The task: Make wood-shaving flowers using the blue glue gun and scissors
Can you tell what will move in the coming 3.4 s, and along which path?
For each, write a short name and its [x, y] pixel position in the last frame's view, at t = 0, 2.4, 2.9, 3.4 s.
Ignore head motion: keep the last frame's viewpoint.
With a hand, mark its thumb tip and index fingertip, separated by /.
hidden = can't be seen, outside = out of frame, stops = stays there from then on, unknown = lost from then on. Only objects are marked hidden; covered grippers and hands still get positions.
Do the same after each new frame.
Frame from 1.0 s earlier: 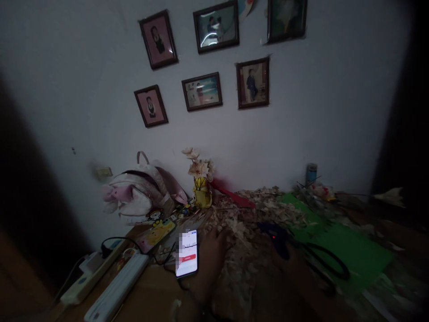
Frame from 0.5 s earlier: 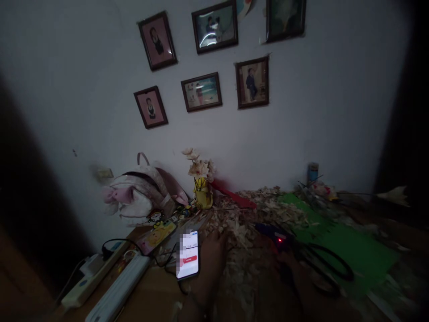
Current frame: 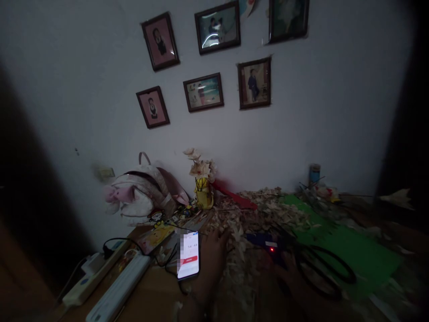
blue glue gun: [271, 246] [283, 240] [294, 237] [272, 248]
left hand: [222, 243]/[229, 230] [233, 252]/[243, 240] [225, 244]/[232, 232] [223, 244]/[230, 231]
right hand: [269, 259]/[271, 250] [273, 251]/[277, 245] [282, 243]/[283, 240] [270, 257]/[268, 248]

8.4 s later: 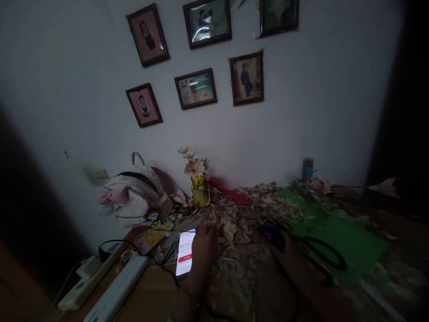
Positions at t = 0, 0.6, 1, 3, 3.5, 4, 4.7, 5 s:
wood-shaving flower: [230, 231] [231, 232] [231, 234] [230, 234] [238, 239] [239, 235] stops
left hand: [215, 233]/[218, 230] [215, 233]/[217, 231] [216, 234]/[217, 232] [213, 236]/[217, 230] [223, 244]/[226, 231] stops
right hand: [270, 242]/[276, 230] [270, 242]/[275, 228] [251, 287]/[246, 275] [240, 252]/[236, 252] [247, 242]/[246, 245] unknown

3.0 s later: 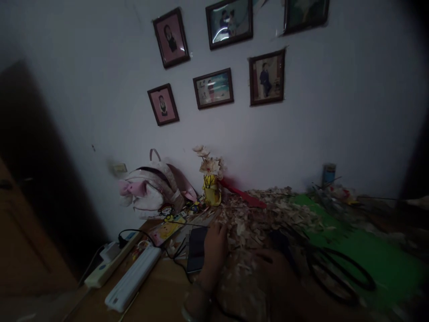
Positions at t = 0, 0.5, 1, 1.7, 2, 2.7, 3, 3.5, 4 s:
wood-shaving flower: [241, 234] [250, 240] [251, 236] [252, 235] [253, 235] [254, 236] [254, 235] [251, 235] [248, 236]
left hand: [225, 235]/[228, 229] [234, 243]/[238, 232] [233, 238]/[239, 231] [234, 240]/[241, 231] [234, 241]/[241, 233] [234, 239]/[240, 231] [235, 238]/[239, 231] [230, 232]/[234, 229] [229, 232]/[231, 229]
right hand: [252, 254]/[248, 254] [261, 245]/[259, 248] unknown

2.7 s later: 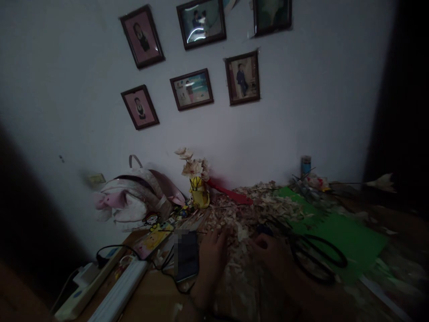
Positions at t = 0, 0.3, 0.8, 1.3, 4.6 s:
wood-shaving flower: [241, 234] [241, 234] [238, 234] [235, 236] [230, 238]
left hand: [223, 241]/[228, 231] [223, 239]/[227, 231] [218, 235]/[221, 230] [217, 235]/[218, 231] [215, 243]/[222, 237]
right hand: [250, 240]/[255, 249] [251, 240]/[256, 249] [253, 237]/[250, 245] [249, 246]/[248, 252] [248, 258]/[242, 256]

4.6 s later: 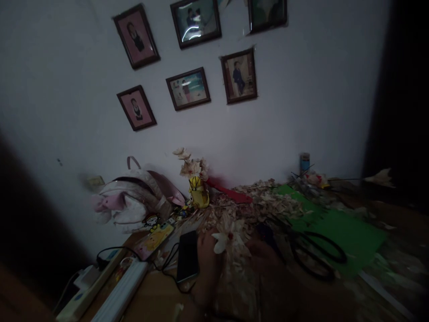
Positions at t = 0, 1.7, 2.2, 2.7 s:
right hand: [247, 257]/[242, 255] [242, 249]/[241, 256] unknown

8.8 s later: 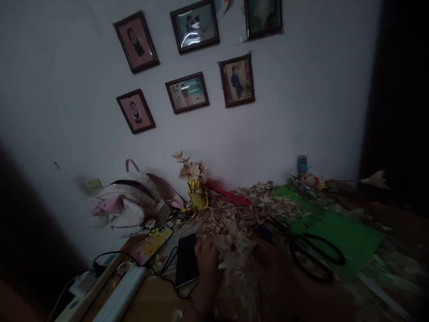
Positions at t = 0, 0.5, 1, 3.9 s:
left hand: [215, 252]/[222, 244] [217, 251]/[223, 242] [218, 250]/[225, 242] [224, 249]/[228, 242]
right hand: [256, 245]/[250, 249] [255, 243]/[261, 257] [254, 238]/[259, 254] [244, 249]/[243, 250]

